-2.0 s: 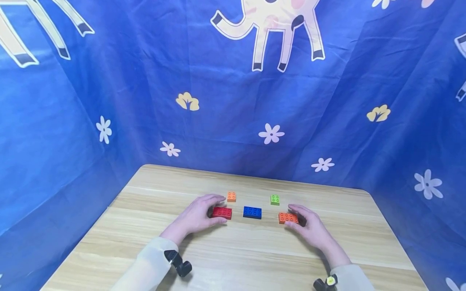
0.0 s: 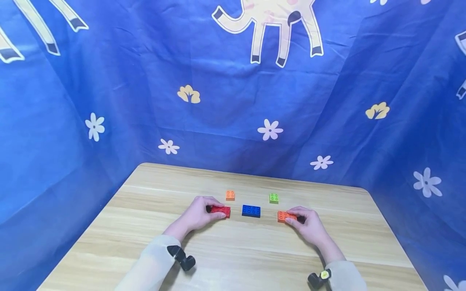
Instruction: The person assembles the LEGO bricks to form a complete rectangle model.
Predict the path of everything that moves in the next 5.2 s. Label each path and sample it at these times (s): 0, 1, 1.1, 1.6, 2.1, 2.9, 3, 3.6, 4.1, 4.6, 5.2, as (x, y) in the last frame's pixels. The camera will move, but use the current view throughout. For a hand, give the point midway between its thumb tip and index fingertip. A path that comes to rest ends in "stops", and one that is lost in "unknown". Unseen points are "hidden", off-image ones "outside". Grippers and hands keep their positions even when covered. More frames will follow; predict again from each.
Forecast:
long red brick: (221, 211) (222, 219) (223, 220) (228, 224) (233, 227) (240, 228) stops
long orange brick: (287, 217) (283, 226) (282, 226) (277, 229) (269, 231) (261, 230) stops
left hand: (213, 213) (214, 220) (215, 221) (220, 227) (225, 229) (233, 231) stops
right hand: (274, 218) (269, 227) (268, 227) (263, 230) (256, 230) (247, 231) (246, 231) (247, 227) (245, 210) (240, 211) (241, 211)

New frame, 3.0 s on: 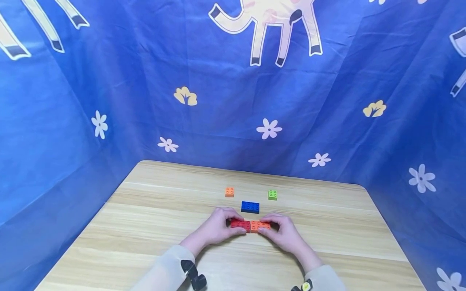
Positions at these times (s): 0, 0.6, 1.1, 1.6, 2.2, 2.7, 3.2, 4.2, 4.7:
long blue brick: (250, 207) (250, 207) (250, 207) (250, 207) (251, 207) (251, 207) (253, 211) (252, 221) (252, 220)
right hand: (246, 227) (246, 223) (245, 207) (239, 208) (240, 208) (241, 209) (242, 212) (241, 223) (240, 224)

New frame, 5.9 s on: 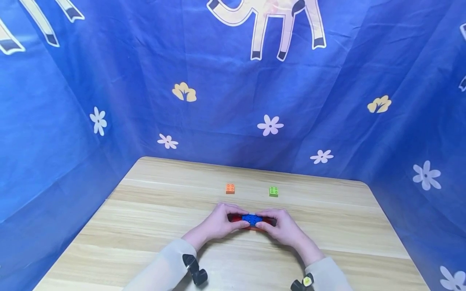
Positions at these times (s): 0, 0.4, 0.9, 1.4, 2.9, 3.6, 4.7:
right hand: (243, 221) (242, 222) (242, 222) (242, 223) (263, 191) (260, 192) (259, 194)

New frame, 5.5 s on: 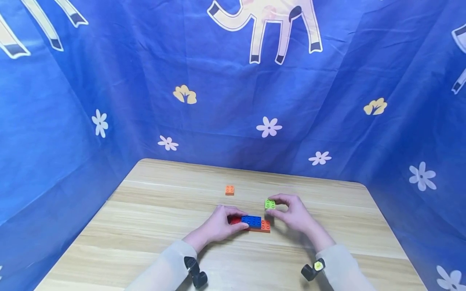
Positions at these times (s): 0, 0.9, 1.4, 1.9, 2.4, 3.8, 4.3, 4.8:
small green brick: (270, 205) (268, 217) (266, 221) stops
right hand: (254, 207) (253, 220) stops

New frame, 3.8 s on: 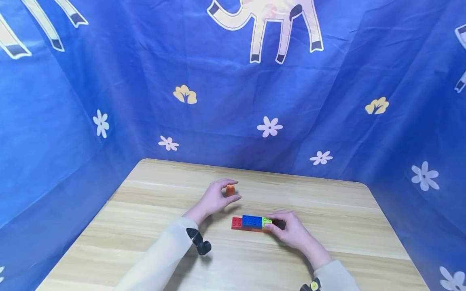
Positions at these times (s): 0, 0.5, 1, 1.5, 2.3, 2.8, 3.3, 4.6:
small orange brick: (230, 190) (230, 190) (230, 189) (230, 188) (229, 189) (233, 194) (235, 200) (237, 219)
left hand: (227, 190) (221, 189) (220, 189) (220, 190) (220, 190) (223, 195) (225, 202) (229, 221)

